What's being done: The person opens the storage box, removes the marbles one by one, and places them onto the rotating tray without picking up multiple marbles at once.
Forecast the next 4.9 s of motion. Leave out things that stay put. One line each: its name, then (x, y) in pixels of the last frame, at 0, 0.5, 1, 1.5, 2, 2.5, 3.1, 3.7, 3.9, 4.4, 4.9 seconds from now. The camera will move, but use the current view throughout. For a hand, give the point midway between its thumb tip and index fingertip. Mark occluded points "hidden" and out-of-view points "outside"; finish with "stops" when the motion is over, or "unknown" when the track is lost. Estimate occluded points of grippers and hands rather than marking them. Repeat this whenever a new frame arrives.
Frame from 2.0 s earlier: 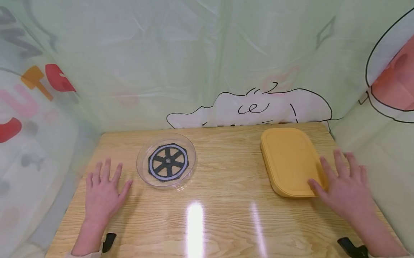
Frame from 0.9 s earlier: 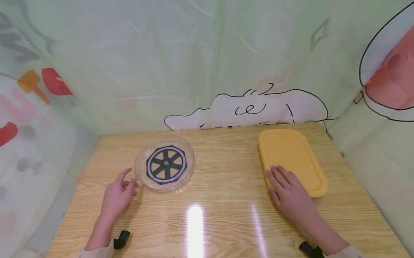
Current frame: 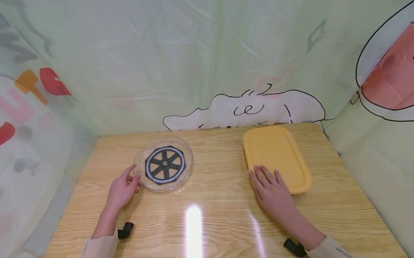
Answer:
yellow storage box: (276, 163) (263, 163) (254, 163) stops
yellow box lid: (277, 158) (264, 159) (254, 159) (254, 159) (256, 157) (265, 148) (297, 152) (304, 160) (303, 164) stops
right hand: (261, 178) (248, 178) (240, 177) (240, 177) (245, 173) (275, 163) (336, 150) (352, 164) (350, 169) (346, 166) (300, 144)

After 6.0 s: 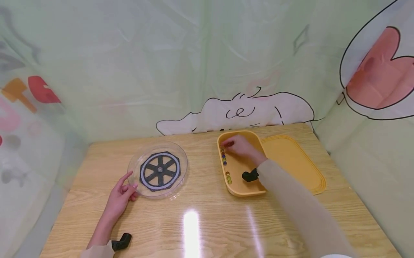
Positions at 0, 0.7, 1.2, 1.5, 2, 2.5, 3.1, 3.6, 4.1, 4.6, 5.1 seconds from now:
greenish glass marble: (223, 148) (223, 146) (225, 143) (216, 139) (194, 144) (174, 153) (167, 158) hidden hidden hidden hidden
right hand: (233, 148) (234, 147) (233, 142) (226, 140) (204, 145) (185, 153) (177, 159) (179, 157) (197, 145) (222, 139) (231, 147)

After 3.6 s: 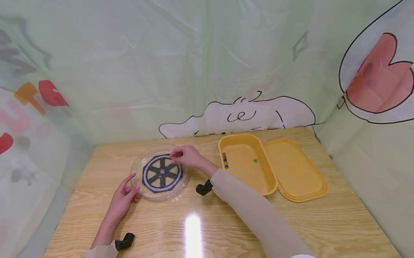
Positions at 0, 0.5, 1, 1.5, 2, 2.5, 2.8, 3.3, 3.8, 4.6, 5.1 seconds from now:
amber glass marble: (224, 154) (224, 154) (224, 154) (224, 154) (224, 155) (225, 154) (227, 150) (225, 149) (205, 154) (172, 162) (171, 165)
right hand: (181, 159) (199, 147) (223, 142) (232, 149) (234, 154) (235, 154) (236, 151) (234, 149) (214, 156) (182, 162) (181, 164)

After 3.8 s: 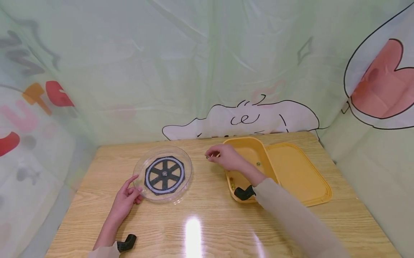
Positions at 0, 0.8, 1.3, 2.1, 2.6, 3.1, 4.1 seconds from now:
amber glass marble: (208, 157) (175, 164) (174, 167) hidden hidden hidden hidden
right hand: (217, 158) (185, 164) (184, 166) (206, 152) (229, 149) (237, 157) (237, 156)

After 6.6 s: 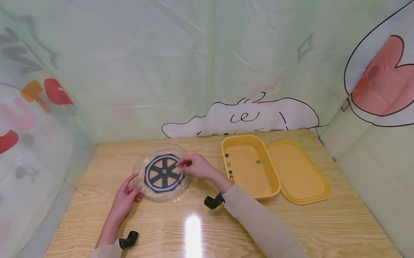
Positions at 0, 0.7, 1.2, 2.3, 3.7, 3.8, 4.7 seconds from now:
red glass marble: (178, 166) (155, 192) stops
blue glass marble: (226, 155) (226, 155) (226, 155) (226, 156) (222, 144) (219, 145) (180, 164)
right hand: (188, 168) (209, 152) (232, 145) (235, 155) (231, 145) (227, 145) (190, 165)

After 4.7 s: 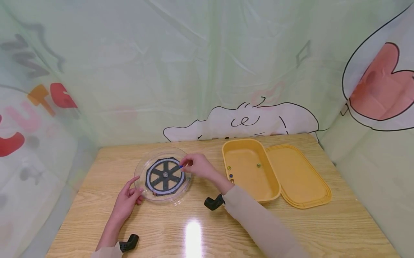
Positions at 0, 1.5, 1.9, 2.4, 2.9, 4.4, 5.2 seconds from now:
blue glass marble: (181, 166) (164, 188) stops
blue glass marble: (231, 176) (231, 176) (231, 176) (231, 176) (232, 176) (222, 158) (182, 172)
right hand: (190, 168) (202, 159) (220, 156) (237, 163) (239, 174) (231, 159) (192, 174)

